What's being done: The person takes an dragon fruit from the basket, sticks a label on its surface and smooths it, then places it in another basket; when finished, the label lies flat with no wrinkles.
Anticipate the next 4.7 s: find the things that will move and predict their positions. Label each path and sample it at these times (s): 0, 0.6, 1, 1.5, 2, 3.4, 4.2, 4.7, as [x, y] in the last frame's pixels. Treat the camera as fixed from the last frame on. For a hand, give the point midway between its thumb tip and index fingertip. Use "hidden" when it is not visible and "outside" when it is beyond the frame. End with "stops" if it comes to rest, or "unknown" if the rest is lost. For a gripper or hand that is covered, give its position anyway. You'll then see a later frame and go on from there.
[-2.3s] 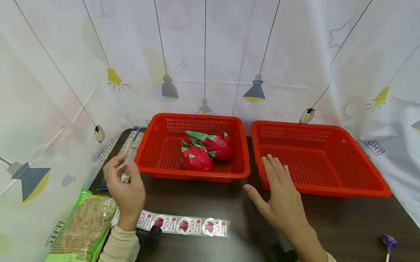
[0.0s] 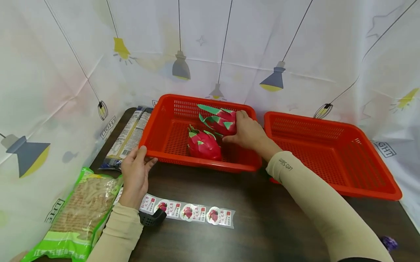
dragon fruit with long teal-green leaves: [225, 122] [262, 163] [271, 228] [263, 215] [265, 217] [276, 221] stops
strip of fruit labels: [176, 210] [176, 210] [176, 210] [176, 210] [176, 210] [161, 211] [184, 222] [184, 234]
white dragon fruit label sticker: [219, 216] [219, 216] [219, 216] [219, 216] [219, 216] [222, 224] [219, 232] [213, 241]
white dragon fruit label sticker: [193, 213] [193, 213] [193, 213] [193, 213] [193, 213] hidden [195, 224] [193, 236]
right hand: [237, 129] [268, 163] [279, 221] [270, 216] [270, 216] [235, 210] [223, 228] [220, 238]

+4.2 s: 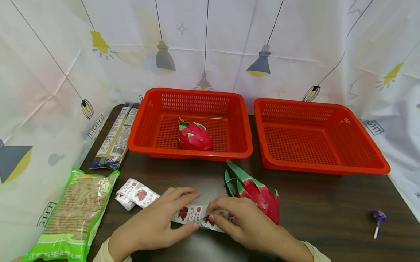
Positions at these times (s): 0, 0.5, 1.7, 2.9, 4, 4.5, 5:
strip of fruit labels: [177, 213] [178, 224] [143, 206] [170, 208] stops
white dragon fruit label sticker: [213, 219] [208, 228] [227, 239] [268, 198] [262, 196] [258, 197] [256, 198]
white dragon fruit label sticker: [188, 214] [188, 225] [184, 212] [196, 212] stops
left hand: [208, 208] [203, 215] [193, 201] [266, 192] [262, 177] [261, 187] [264, 195]
right hand: [216, 215] [213, 224] [239, 231] [281, 202] [280, 201] [277, 204] [283, 201]

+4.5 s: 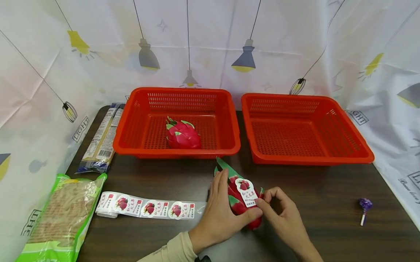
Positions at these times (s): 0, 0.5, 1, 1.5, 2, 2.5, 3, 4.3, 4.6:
dragon fruit with long teal-green leaves: [245, 203] [246, 200] [245, 200] [244, 200] [246, 210] [283, 200] [323, 131] [322, 139] [326, 138]
white dragon fruit label sticker: [247, 192] [245, 193] [243, 194] [240, 196] [239, 203] [264, 187] [309, 118] [318, 135] [324, 135]
left hand: [249, 182] [253, 190] [251, 191] [251, 194] [252, 201] [281, 183] [316, 122] [322, 136] [323, 129]
right hand: [266, 198] [272, 195] [363, 163] [363, 156] [363, 157] [365, 159] [360, 160] stops

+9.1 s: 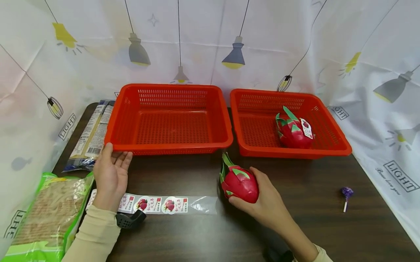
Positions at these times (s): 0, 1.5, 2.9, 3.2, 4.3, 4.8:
strip of fruit labels: [157, 205] [159, 207] [153, 207] [152, 219] [151, 209] [162, 209]
white dragon fruit label sticker: [175, 205] [175, 205] [177, 216] [175, 221] [185, 216] [213, 218]
left hand: [123, 141] [168, 207] [170, 197] [176, 205] [163, 198] [197, 194]
right hand: [246, 181] [203, 226] [185, 207] [184, 211] [199, 208] [226, 206]

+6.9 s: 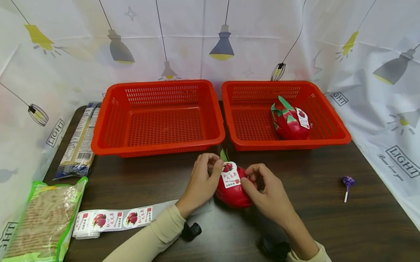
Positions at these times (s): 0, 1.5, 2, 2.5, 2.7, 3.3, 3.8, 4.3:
dragon fruit with light green leaves: [234, 188] [234, 192] [234, 194] [262, 195] [266, 162] [275, 117] [270, 121] [272, 124]
white dragon fruit label sticker: [230, 175] [225, 182] [225, 184] [243, 182] [249, 148] [270, 103] [267, 110] [269, 115]
left hand: [230, 160] [243, 179] [242, 182] [267, 178] [272, 147] [280, 108] [277, 116] [278, 119]
right hand: [250, 176] [348, 138] [348, 139] unknown

